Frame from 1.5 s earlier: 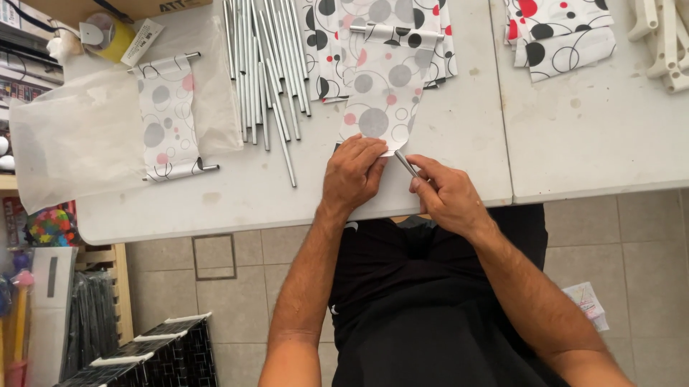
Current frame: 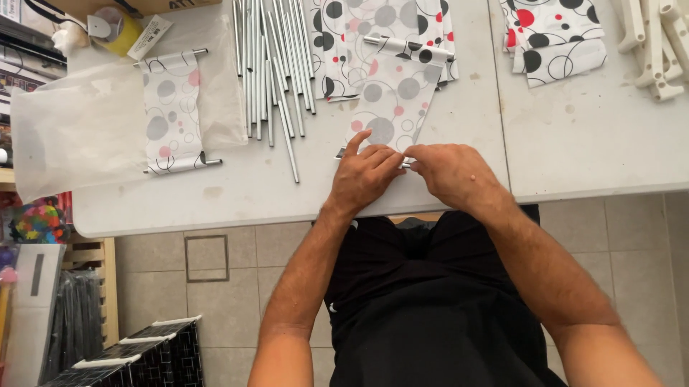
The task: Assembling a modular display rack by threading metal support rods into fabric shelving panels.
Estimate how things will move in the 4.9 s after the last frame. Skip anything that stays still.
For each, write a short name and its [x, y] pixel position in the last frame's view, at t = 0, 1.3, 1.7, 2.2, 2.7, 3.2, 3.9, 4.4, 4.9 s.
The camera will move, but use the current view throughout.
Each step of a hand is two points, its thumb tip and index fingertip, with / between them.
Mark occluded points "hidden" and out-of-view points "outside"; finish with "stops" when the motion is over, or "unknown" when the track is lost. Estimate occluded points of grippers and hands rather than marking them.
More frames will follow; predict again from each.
white fabric panel with circle pattern: [393, 102] [385, 77] [187, 79] [173, 117] [180, 136] stops
short metal rod: [405, 162] [375, 130] [321, 147] [260, 166] [204, 184] stops
white fabric panel with circle pattern: [564, 56] [564, 56] [564, 56] [564, 56] [564, 56] [564, 56] [558, 49] [545, 49] [448, 63]
short metal rod: hidden hidden hidden hidden hidden [276, 123] [273, 158] [333, 165] [329, 176]
short metal rod: hidden hidden hidden hidden hidden hidden [273, 188] [321, 197] [337, 207]
left hand: [407, 169]/[401, 158] [386, 128]/[383, 129] [144, 38]/[146, 37] [211, 174]/[208, 150] [293, 122]/[280, 120] [288, 148]/[278, 154] [283, 190]/[288, 210] [333, 199]/[341, 191] [353, 206]/[358, 198]
right hand: [411, 160]/[416, 160] [407, 174]/[415, 156] [405, 182]/[408, 166] [401, 183]/[404, 170] [399, 184]/[401, 171] [407, 180]/[407, 162] [563, 21]/[554, 35] [551, 20]/[542, 32] [509, 1]/outside

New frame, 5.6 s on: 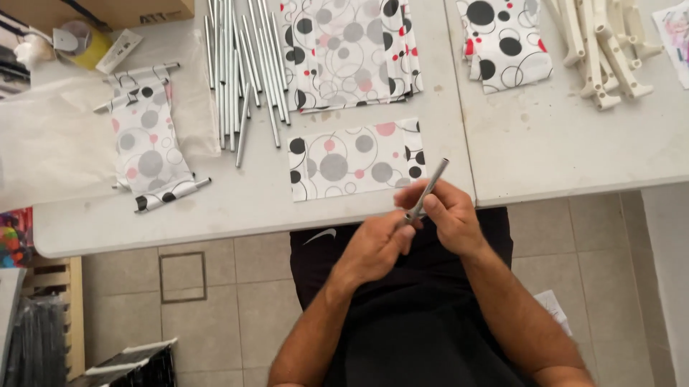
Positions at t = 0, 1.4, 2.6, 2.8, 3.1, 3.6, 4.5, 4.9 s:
white fabric panel with circle pattern: [356, 160] [352, 163] [396, 192] [386, 192] [359, 181] [368, 196] stops
short metal rod: [427, 190] [492, 164] [464, 164] [465, 165] [462, 159] [443, 140] [417, 142] [419, 143]
short metal rod: [410, 218] [494, 180] [473, 179] [475, 181] [466, 169] [443, 150] [435, 152] [437, 153]
left hand: [413, 223]/[412, 240] [409, 170]/[417, 153] [397, 153]/[391, 146] [399, 148]/[401, 144] [375, 119]/[378, 129] [401, 144]/[411, 102] [404, 161]/[388, 141] [404, 161]/[389, 142]
right hand: [426, 192]/[403, 187] [479, 179]/[465, 176] [458, 180]/[453, 188] [457, 181]/[454, 183] [450, 166]/[447, 184] [420, 158]/[426, 150] [428, 151]/[423, 147] [432, 153]/[427, 146]

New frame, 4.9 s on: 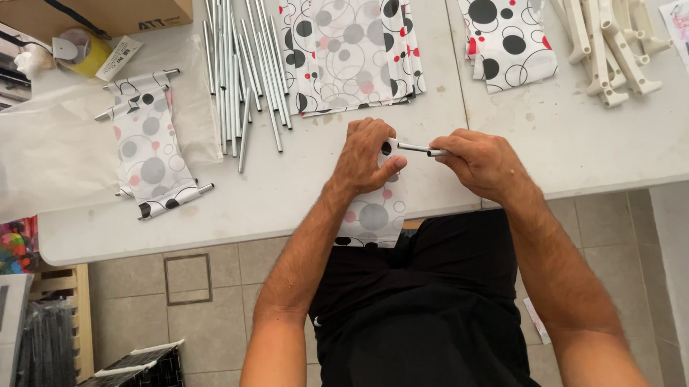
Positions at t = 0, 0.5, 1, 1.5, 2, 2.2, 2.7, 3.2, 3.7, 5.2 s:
white fabric panel with circle pattern: [374, 197] [373, 197] [374, 193] [369, 187] [375, 183] [366, 148] [359, 106] [355, 122] [349, 143] [354, 150]
short metal rod: [425, 149] [429, 150] [430, 151] [428, 135] [364, 132] [327, 103] [341, 83] stops
short metal rod: [441, 154] [440, 155] [439, 150] [483, 117] [459, 118] [485, 140] [486, 149] [481, 157] [424, 203] [387, 214]
left hand: [409, 163]/[392, 144] [401, 152]/[395, 144] [405, 142]/[405, 140] [371, 125]/[383, 133] [389, 120]/[401, 117] [343, 89]/[366, 63] [405, 143]/[407, 126] [373, 182]/[385, 176] [378, 215]/[374, 199] [374, 215]/[370, 206]
right hand: [437, 153]/[431, 147] [439, 150]/[434, 145] [441, 146]/[436, 143] [475, 123]/[498, 135] [446, 126]/[439, 120] [472, 124]/[460, 125] [480, 136]/[467, 123] [481, 147]/[464, 133] [430, 210]/[414, 189] [383, 222]/[381, 209]

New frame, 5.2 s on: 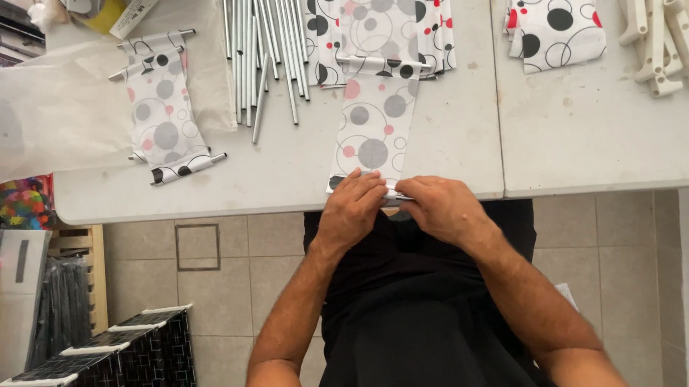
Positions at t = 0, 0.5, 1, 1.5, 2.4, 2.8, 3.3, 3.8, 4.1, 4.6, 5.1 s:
white fabric panel with circle pattern: [375, 129] [387, 129] [395, 145] [376, 146] [157, 96] [163, 122] [166, 134] stops
short metal rod: [382, 62] [382, 62] [398, 90] [417, 106] [225, 97] [160, 94] stops
short metal rod: [404, 198] [415, 192] [371, 203] [326, 182] [217, 168] [177, 163] [174, 178] stops
left hand: [389, 198]/[386, 189] [408, 190]/[404, 189] [392, 202]/[392, 210] [337, 182]/[344, 190] [164, 89]/[169, 88] [179, 161]/[191, 153] [271, 113]/[264, 103] [298, 96]/[280, 91] [276, 102]/[270, 105] [301, 76]/[290, 82] [295, 84]/[289, 93]
right hand: [399, 206]/[397, 192] [430, 196]/[426, 181] [435, 196]/[440, 176] [429, 138]/[448, 125] [429, 169]/[434, 152] [424, 169]/[434, 153] [425, 167]/[432, 154] [425, 168]/[430, 160] stops

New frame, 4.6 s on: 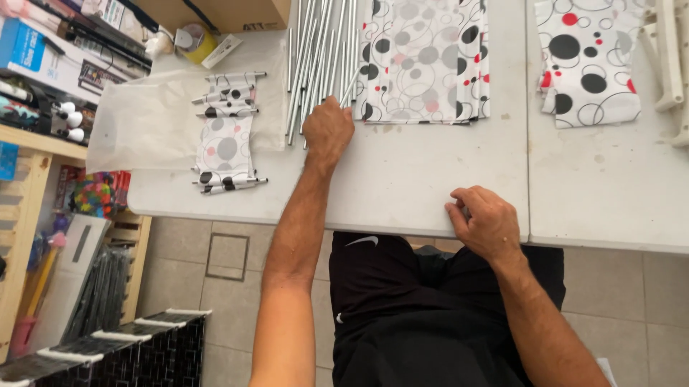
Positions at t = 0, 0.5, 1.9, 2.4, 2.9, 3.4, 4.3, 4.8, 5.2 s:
short metal rod: hidden [344, 95] [654, 166] [645, 168] [643, 168] [641, 165] stops
left hand: [347, 110]/[336, 115] [340, 116]/[334, 123] [573, 128]/[576, 118] [578, 119]/[574, 122] [570, 114]/[578, 115] [583, 121]/[582, 119] [574, 124]/[578, 123] [572, 122]/[578, 122] [574, 108]/[580, 113]
right hand: [448, 203]/[452, 196] [447, 205]/[451, 198] [636, 170]/[620, 169] [632, 172]/[618, 171] [629, 171]/[615, 169] [625, 171]/[612, 169] [622, 171]/[608, 169] stops

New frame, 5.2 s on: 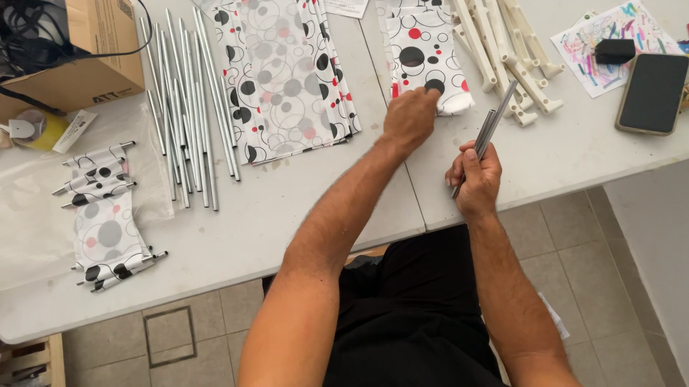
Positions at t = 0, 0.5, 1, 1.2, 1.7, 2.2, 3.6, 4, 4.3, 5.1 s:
white fabric panel with circle pattern: [427, 65] [392, 88] [284, 209] [288, 207] [332, 233] [298, 218] [307, 226] [305, 225] [307, 227] [316, 216]
short metal rod: [481, 138] [479, 139] [448, 138] [443, 138] [439, 139] [435, 143] [355, 172] [345, 168] [332, 169] [324, 154]
short metal rod: [494, 123] [491, 123] [453, 125] [447, 125] [442, 128] [436, 134] [352, 169] [342, 165] [326, 159] [355, 146]
left hand: [424, 103]/[431, 106] [347, 99]/[360, 86] [246, 181]/[249, 180] [276, 178]/[277, 173] [296, 180]/[304, 176] [285, 161]/[294, 156] [305, 161]/[312, 167] [317, 163]/[316, 166] [322, 167]/[320, 168] [341, 158]/[340, 157]
right hand: [470, 149]/[463, 149] [469, 148]/[461, 148] [447, 152]/[435, 150] [443, 152]/[431, 148] [439, 154]/[427, 148] [435, 158]/[424, 150] [369, 172]/[365, 167] [359, 166]/[355, 164] [345, 171]/[351, 166] [360, 164]/[364, 166]

